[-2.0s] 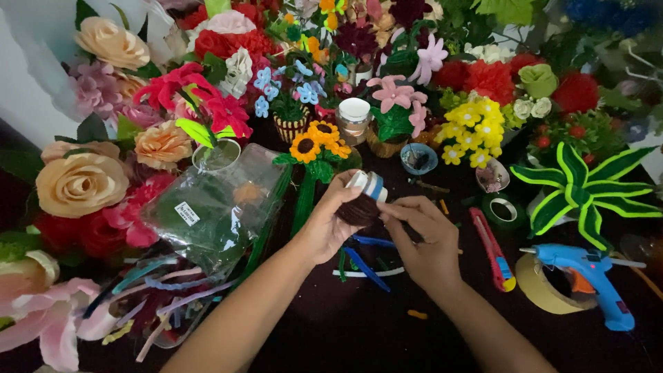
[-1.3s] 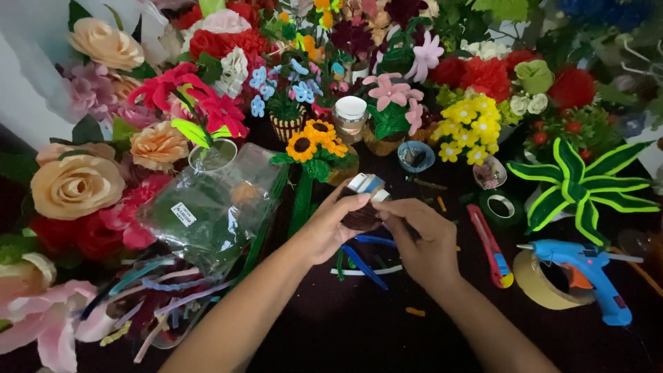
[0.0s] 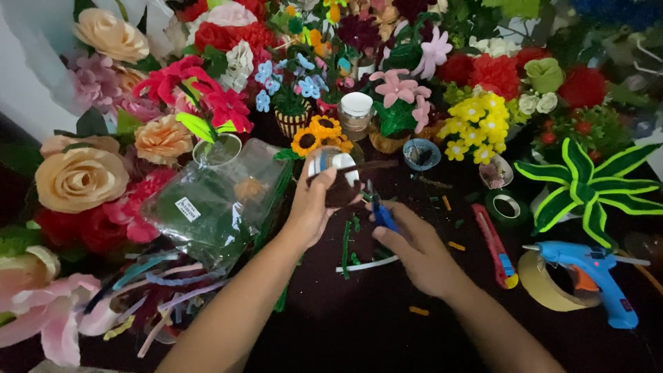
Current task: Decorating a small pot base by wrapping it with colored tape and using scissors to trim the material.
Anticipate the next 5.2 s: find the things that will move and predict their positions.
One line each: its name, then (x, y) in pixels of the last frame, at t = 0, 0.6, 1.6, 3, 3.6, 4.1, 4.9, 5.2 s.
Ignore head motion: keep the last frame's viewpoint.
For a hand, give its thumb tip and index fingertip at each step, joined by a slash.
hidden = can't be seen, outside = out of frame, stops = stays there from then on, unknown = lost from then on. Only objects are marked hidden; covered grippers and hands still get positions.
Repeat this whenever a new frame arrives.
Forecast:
small white pot with blue band and brown pipe-cleaner wrapping: (335, 176) (344, 182) (334, 174) (366, 197) (353, 180) (339, 172) stops
blue-handled cutting pliers: (380, 212) (377, 211) (359, 249) (368, 255) stops
left hand: (331, 168)/(336, 156) (351, 178)/(355, 164) (329, 168)/(331, 152) (383, 210)/(369, 169) (369, 197)/(356, 156) (341, 174)/(337, 144) stops
right hand: (378, 225)/(367, 205) (383, 219)/(365, 213) (353, 265)/(367, 230) (385, 207)/(384, 207) (430, 181)/(423, 170) (379, 221)/(379, 220) (400, 189)/(401, 183) (395, 195)/(396, 186)

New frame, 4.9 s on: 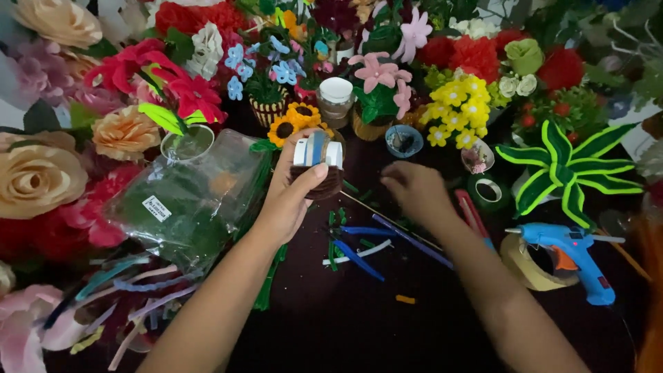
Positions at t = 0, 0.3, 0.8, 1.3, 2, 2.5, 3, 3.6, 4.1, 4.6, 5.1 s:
small white pot with blue band and brown pipe-cleaner wrapping: (318, 163) (317, 163) (344, 174) (333, 175) (338, 185) (348, 201) (349, 203) (340, 185) (337, 175) (348, 185) (345, 180)
left hand: (323, 164)/(318, 134) (323, 165)/(318, 136) (353, 177)/(345, 146) (357, 191)/(343, 142) (363, 203)/(355, 159) (371, 226)/(368, 177) (367, 231)/(366, 174) (363, 217)/(352, 159) (352, 179)/(344, 148) (353, 184)/(356, 155) (344, 178)/(349, 153)
right hand: (383, 178)/(383, 172) (378, 184)/(379, 175) (394, 182)/(389, 165) (367, 198)/(363, 191) (376, 193)/(376, 183) (367, 205)/(359, 195) (368, 215)/(359, 204) (367, 208)/(365, 186) (367, 197)/(361, 189) (366, 199)/(358, 190) (376, 185)/(371, 178)

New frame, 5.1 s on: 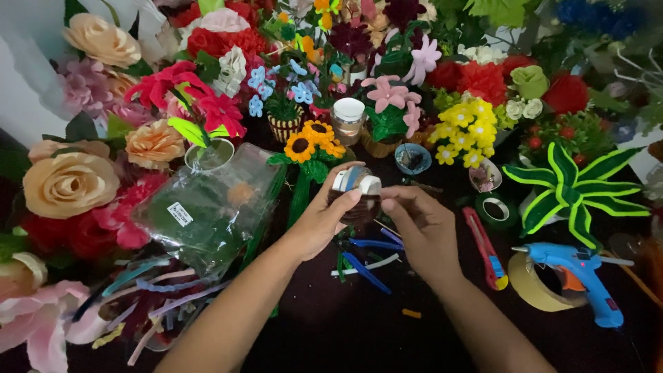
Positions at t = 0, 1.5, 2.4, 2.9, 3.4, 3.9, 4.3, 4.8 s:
small white pot with blue band and brown pipe-cleaner wrapping: (357, 193) (324, 170) (341, 180) (340, 179) (340, 179) (328, 172) (353, 188) (360, 195)
blue-handled cutting pliers: (362, 256) (379, 210) (370, 210) (372, 209) (374, 209) (357, 246) (361, 251) (361, 251)
left hand: (356, 191)/(362, 167) (318, 165)/(317, 145) (341, 181)/(341, 159) (341, 180)/(342, 157) (343, 180)/(342, 158) (325, 171)/(323, 146) (362, 196)/(357, 162) (371, 211)/(363, 169)
right hand: (387, 199)/(382, 192) (382, 219)/(375, 200) (377, 217)/(359, 210) (379, 216)/(362, 215) (376, 216)/(365, 209) (351, 262)/(365, 228) (392, 200)/(378, 198) (381, 208)/(377, 213)

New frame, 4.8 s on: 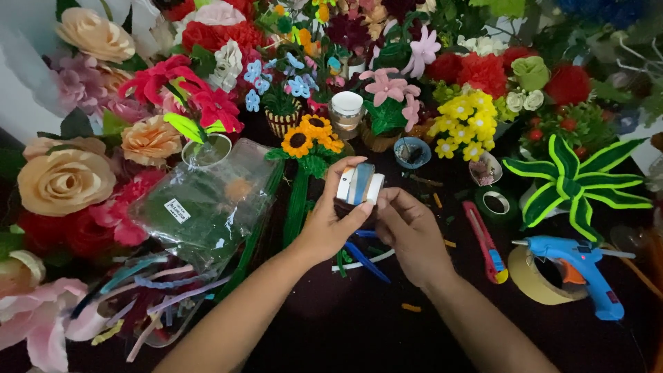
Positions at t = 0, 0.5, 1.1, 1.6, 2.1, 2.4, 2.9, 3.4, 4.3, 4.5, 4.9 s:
small white pot with blue band and brown pipe-cleaner wrapping: (358, 190) (355, 187) (359, 187) (358, 183) (293, 192) (291, 194) (296, 189) (301, 188) (344, 186) (346, 187) (350, 191)
left hand: (369, 206)/(361, 164) (368, 202)/(354, 161) (375, 206)/(357, 161) (367, 211)/(359, 159) (306, 192)/(308, 172) (299, 199)/(301, 183) (306, 197)/(295, 173) (315, 198)/(313, 183) (354, 202)/(347, 149) (355, 203)/(351, 152) (354, 204)/(355, 157)
right hand: (380, 203)/(375, 208) (373, 199)/(372, 203) (372, 206)/(375, 205) (373, 208)/(373, 204) (293, 268)/(296, 258) (276, 272)/(280, 266) (293, 362)/(282, 350) (629, 217)/(637, 177) (381, 207)/(373, 194) (376, 206)/(373, 198) (376, 208)/(373, 202)

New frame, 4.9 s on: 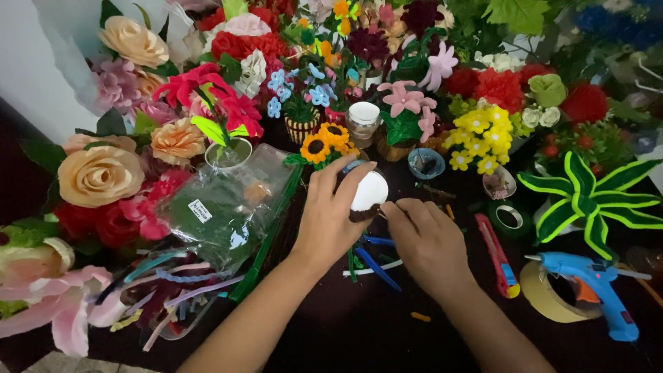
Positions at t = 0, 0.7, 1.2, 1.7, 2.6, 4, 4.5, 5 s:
left hand: (369, 207)/(372, 161) (371, 212)/(370, 164) (378, 210)/(358, 159) (369, 214)/(367, 163) (387, 214)/(358, 163) (355, 173)/(365, 173) (360, 182)/(364, 175) (360, 183)/(373, 174)

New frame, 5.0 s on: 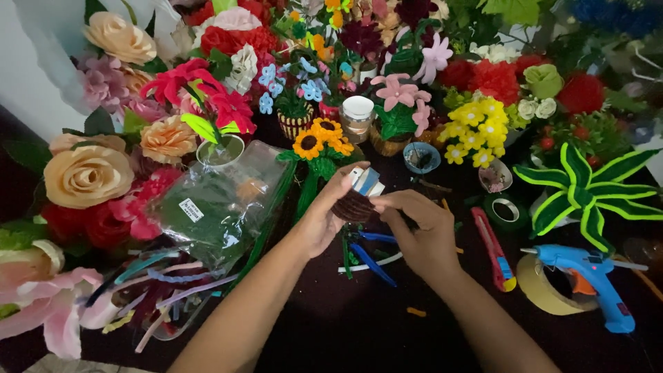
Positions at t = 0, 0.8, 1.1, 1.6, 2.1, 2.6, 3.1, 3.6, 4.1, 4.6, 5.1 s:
small white pot with blue band and brown pipe-cleaner wrapping: (358, 195) (337, 177) (330, 172) (334, 176) (338, 178) (338, 179) (337, 177) (320, 171) (353, 185) stops
blue-handled cutting pliers: (368, 250) (362, 253) (361, 246) (370, 211) (375, 207) (376, 208) (380, 209) (348, 247) (361, 253) stops
left hand: (352, 179)/(365, 169) (334, 166)/(341, 158) (321, 162)/(326, 150) (332, 172)/(329, 157) (337, 175)/(337, 161) (337, 175)/(337, 162) (336, 175)/(332, 160) (316, 168)/(313, 152) (361, 193)/(352, 165) (368, 199)/(361, 169) (370, 202)/(350, 168)
right hand: (381, 206)/(370, 197) (355, 275)/(366, 232) (368, 261)/(366, 224) (368, 226)/(359, 207) (373, 214)/(360, 209) (373, 207)/(367, 225) (374, 214)/(369, 224) (342, 261)/(356, 228) (386, 192)/(375, 196) (381, 197)/(373, 204) (374, 203)/(372, 199)

